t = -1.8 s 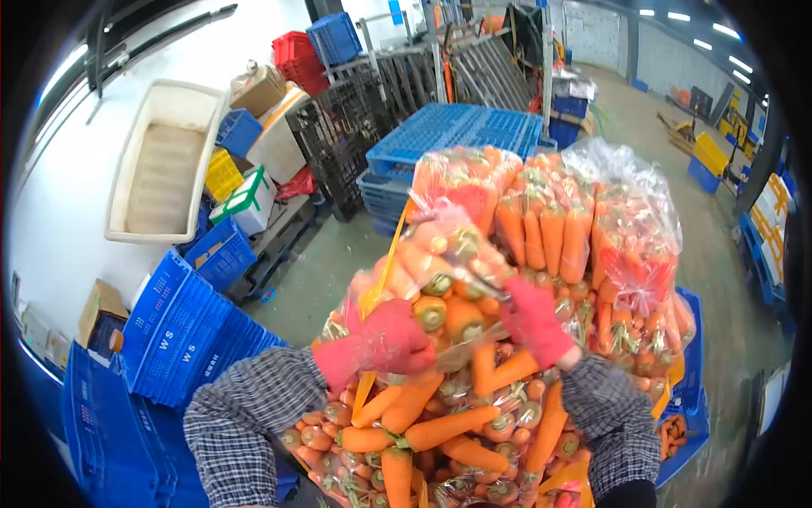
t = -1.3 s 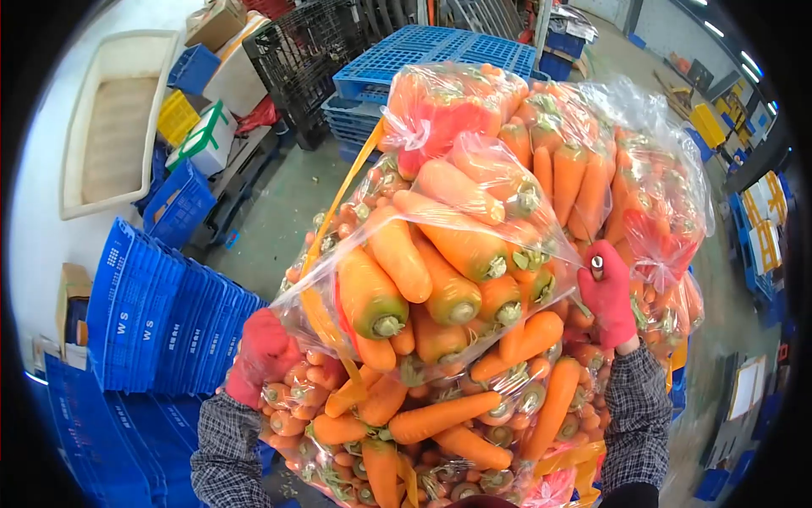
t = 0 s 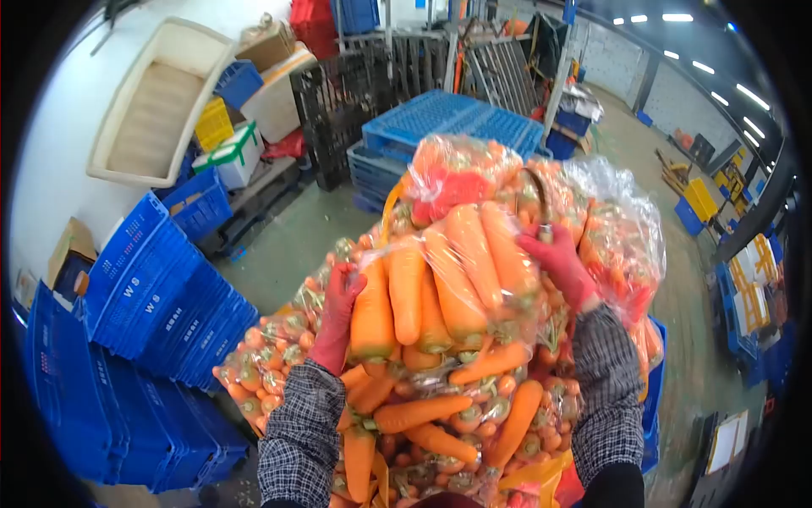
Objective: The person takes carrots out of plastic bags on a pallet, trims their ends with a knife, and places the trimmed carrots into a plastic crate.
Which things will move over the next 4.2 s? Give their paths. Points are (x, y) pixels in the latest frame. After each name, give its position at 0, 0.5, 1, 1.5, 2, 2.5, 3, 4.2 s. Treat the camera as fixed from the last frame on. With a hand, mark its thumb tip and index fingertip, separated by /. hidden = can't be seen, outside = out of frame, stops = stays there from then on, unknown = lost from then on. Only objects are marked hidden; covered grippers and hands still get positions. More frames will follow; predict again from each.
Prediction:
small curved knife: (540, 203) (544, 337) (520, 475) outside outside hidden hidden outside
clear plastic carrot bag: (444, 279) (509, 338) (520, 298) (534, 278) stops
carrot: hidden hidden (411, 495) outside outside hidden hidden hidden
left hand: (366, 280)/(358, 270) (443, 384)/(422, 333) (421, 496)/(413, 452) outside outside unknown
right hand: (523, 246)/(528, 242) (608, 389)/(612, 387) (614, 356)/(619, 353) outside outside outside outside outside

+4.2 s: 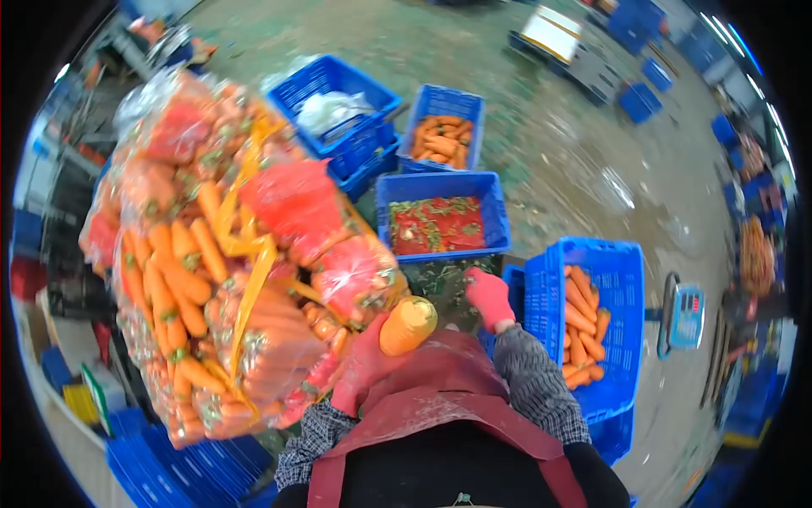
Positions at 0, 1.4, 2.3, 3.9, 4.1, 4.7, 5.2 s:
small curved knife: (467, 279) (326, 283) hidden hidden hidden (430, 285) (300, 321)
carrot: hidden (274, 271) (587, 361) hidden hidden hidden hidden
carrot: hidden (167, 286) (167, 286) (543, 301) (606, 351) hidden hidden
carrot: hidden hidden hidden hidden hidden (172, 309) (216, 316)
left hand: (416, 348)/(398, 313) (253, 280)/(257, 262) (575, 315)/(574, 307) (546, 329)/(552, 301) (615, 367)/(616, 351) (187, 325)/(160, 320) (212, 306)/(218, 291)
right hand: (468, 288)/(465, 280) (336, 284)/(329, 272) (523, 320)/(523, 325) (492, 311)/(494, 311) (499, 318)/(501, 319) (422, 303)/(428, 303) (295, 325)/(289, 312)

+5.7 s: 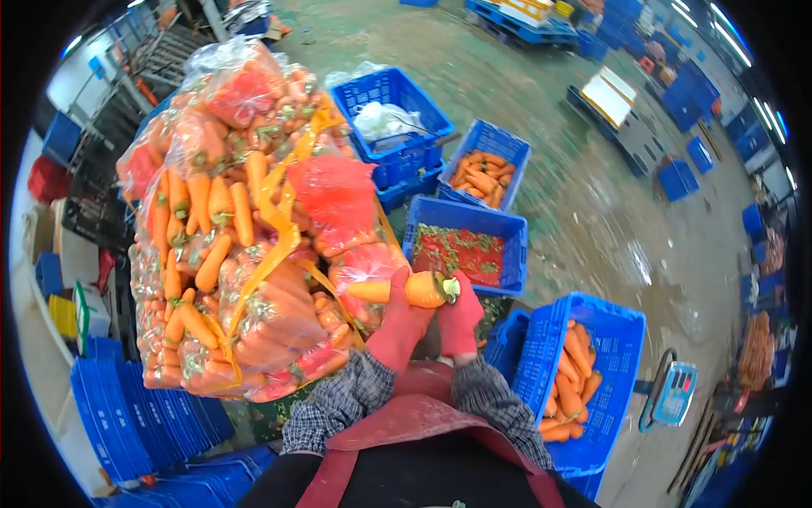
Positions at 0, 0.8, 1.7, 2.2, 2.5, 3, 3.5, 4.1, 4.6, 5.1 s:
small curved knife: (443, 284) (503, 326) hidden hidden (490, 321) (365, 288) (442, 310) (518, 329) (413, 280) (455, 255)
carrot: (198, 325) (198, 325) (392, 308) (571, 375) hidden hidden hidden hidden hidden hidden
carrot: (213, 260) (213, 260) (213, 260) (213, 260) (213, 260) (201, 287) (510, 352) hidden hidden hidden
carrot: (199, 201) (199, 201) (199, 201) (199, 201) (199, 201) (199, 201) (199, 201) (199, 201) (225, 200) (362, 269)
left hand: (406, 280)/(421, 277) (248, 286)/(230, 288) (402, 330)/(384, 286) (571, 375)/(575, 356) (240, 270)/(226, 264) (199, 285)/(196, 272) (508, 338)/(509, 302) (238, 201)/(202, 202) (217, 232)/(191, 215) (331, 291)/(313, 204)
right hand: (445, 293)/(452, 281) (489, 339)/(490, 343) (459, 307)/(460, 303) (498, 355)/(497, 359) (475, 335)/(477, 338) (358, 306)/(362, 306) (483, 335)/(484, 332) (497, 339)/(498, 342) (402, 297)/(402, 298) (426, 293)/(419, 262)

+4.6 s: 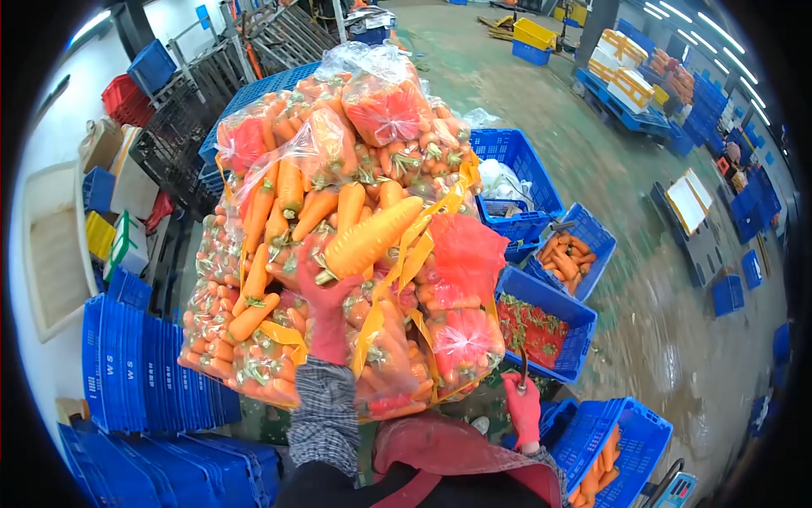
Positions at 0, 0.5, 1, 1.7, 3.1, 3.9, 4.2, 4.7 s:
small curved knife: (524, 368) (596, 375) (556, 411) hidden (578, 387) (591, 436) (566, 380) (528, 314)
carrot: (370, 237) (531, 373) (537, 414) (615, 472) hidden hidden hidden hidden
carrot: (350, 206) (350, 206) (350, 206) (350, 206) (552, 395) hidden hidden hidden
carrot: (391, 194) (391, 194) (391, 194) (391, 194) (391, 194) (391, 194) (395, 202) (499, 328)
left hand: (365, 277)/(327, 241) (514, 393)/(512, 306) (561, 419)/(554, 393) (614, 462)/(614, 442) (551, 422)/(561, 385) (460, 271)/(453, 265) (413, 228)/(394, 211) (501, 354)/(494, 313)
right hand: (510, 381)/(508, 381) (570, 402)/(565, 372) (563, 417)/(568, 404) (563, 445)/(564, 441) (581, 394)/(587, 378) (576, 443)/(574, 446) (553, 391)/(554, 394) (541, 330)/(543, 311)

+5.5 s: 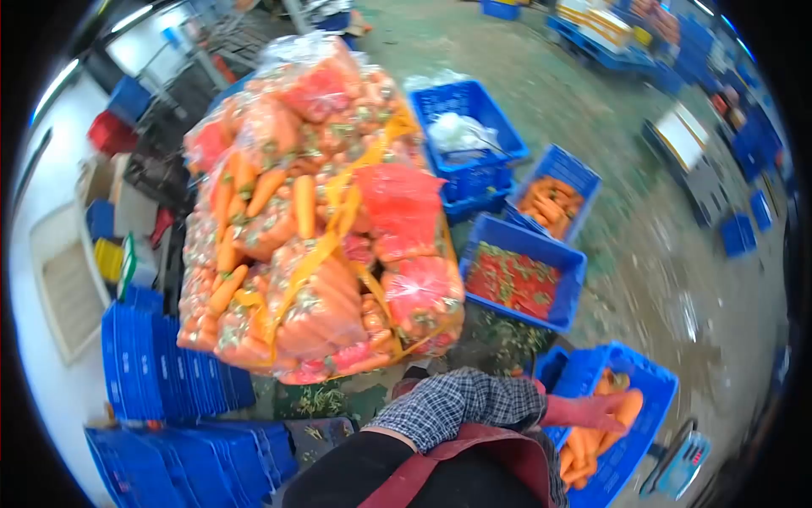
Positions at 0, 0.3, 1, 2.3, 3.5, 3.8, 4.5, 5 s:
small curved knife: (526, 348) (551, 373) (500, 344) (505, 338) (420, 280) (448, 292) hidden hidden
carrot: hidden hidden hidden hidden (286, 241) (433, 282) (552, 376) (610, 413)
left hand: (620, 414)/(629, 388) (347, 215)/(328, 207) (313, 213)/(322, 213) (250, 206)/(227, 201) (268, 234)/(275, 216) (445, 296)/(439, 265) (572, 364)/(573, 363) (609, 402)/(614, 396)
right hand: (536, 400)/(533, 402) (533, 383)/(532, 386) (494, 359)/(497, 359) (491, 339)/(491, 343) (416, 291)/(419, 284) (466, 307)/(465, 276) (541, 377)/(541, 377) (527, 400)/(525, 400)

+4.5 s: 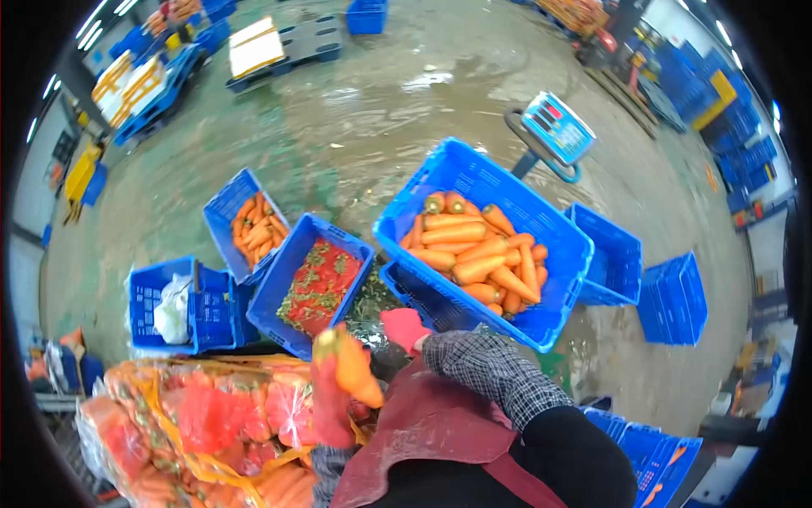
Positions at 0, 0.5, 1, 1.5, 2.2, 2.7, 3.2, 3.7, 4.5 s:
small curved knife: hidden hidden hidden hidden hidden (288, 411) (334, 355) (374, 305) (275, 460)
carrot: (351, 366) (447, 246) (437, 235) hidden hidden hidden hidden hidden hidden
carrot: hidden hidden hidden hidden outside (272, 434) (470, 289) hidden hidden
left hand: (335, 351)/(346, 332) (429, 254)/(426, 243) (241, 418)/(222, 415) outside outside (257, 433)/(263, 415) (443, 272)/(441, 267) outside outside
right hand: (385, 326)/(387, 323) (412, 338)/(414, 336) (367, 355)/(373, 354) (344, 408)/(349, 402) (280, 480)/(276, 471) (287, 394)/(273, 390) (407, 333)/(405, 326) (377, 323)/(382, 321) (278, 464)/(268, 460)

